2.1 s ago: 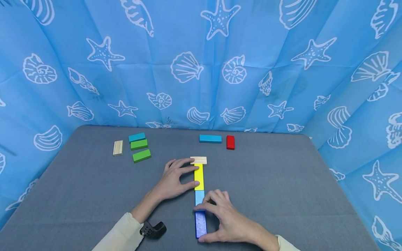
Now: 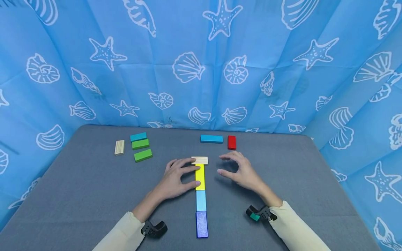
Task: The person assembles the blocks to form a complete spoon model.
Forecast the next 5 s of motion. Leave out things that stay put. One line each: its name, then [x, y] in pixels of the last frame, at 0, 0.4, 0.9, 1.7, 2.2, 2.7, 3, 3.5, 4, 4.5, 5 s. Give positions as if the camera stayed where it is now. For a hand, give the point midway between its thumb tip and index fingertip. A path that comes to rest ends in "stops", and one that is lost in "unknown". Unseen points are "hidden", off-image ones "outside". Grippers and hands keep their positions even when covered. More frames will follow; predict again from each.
long teal block: [212, 139] [212, 139] [212, 139] [212, 139] [212, 138] [212, 138] [212, 139] [212, 139] [210, 139] [203, 146] [201, 150]
right hand: [223, 165] [224, 152] [223, 141] [220, 137] [219, 137] [218, 138] [218, 138] [218, 138] [216, 139] [210, 146] [207, 150]

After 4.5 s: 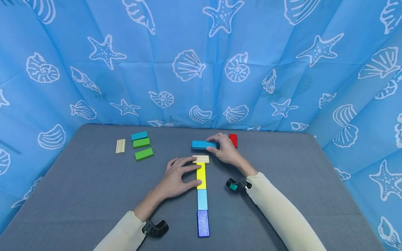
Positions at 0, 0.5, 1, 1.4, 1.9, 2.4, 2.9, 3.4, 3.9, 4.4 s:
right hand: [211, 145] [208, 149] [208, 150] [208, 151] [208, 151] [208, 151] [208, 150] [212, 147] [219, 145] [228, 141]

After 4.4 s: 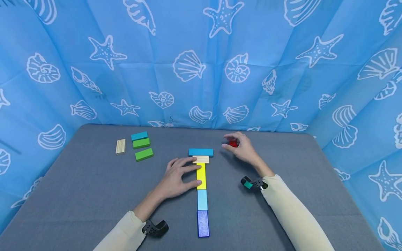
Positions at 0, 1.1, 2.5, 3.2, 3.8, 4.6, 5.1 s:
red block: [233, 143] [233, 141] [233, 142] [221, 141] [214, 142] stops
right hand: [228, 142] [238, 140] [238, 141] [226, 141] [218, 142] stops

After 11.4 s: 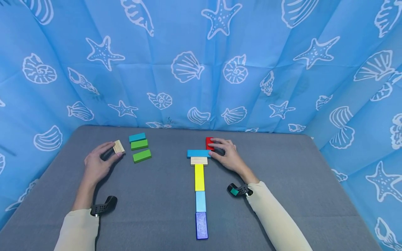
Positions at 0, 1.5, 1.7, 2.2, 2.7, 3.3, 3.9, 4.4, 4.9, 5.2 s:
short natural wood block: [119, 147] [175, 144] [179, 143] [187, 142] stops
left hand: [120, 148] [178, 145] [184, 144] [191, 142] [191, 143] [191, 143] [190, 143] [174, 144] [151, 145] [143, 149]

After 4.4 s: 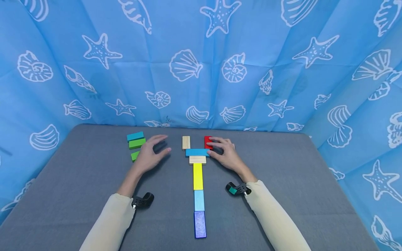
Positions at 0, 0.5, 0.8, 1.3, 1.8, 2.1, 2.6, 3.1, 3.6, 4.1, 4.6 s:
green block: [135, 156] [135, 156] [135, 156] [135, 156] [140, 155] [141, 154] [141, 154] [144, 151] [155, 150] [167, 149] [185, 145]
left hand: [172, 143] [150, 144] [141, 148] [137, 153] [138, 156] [138, 157] [138, 157] [141, 153] [153, 152] [165, 151] [183, 145]

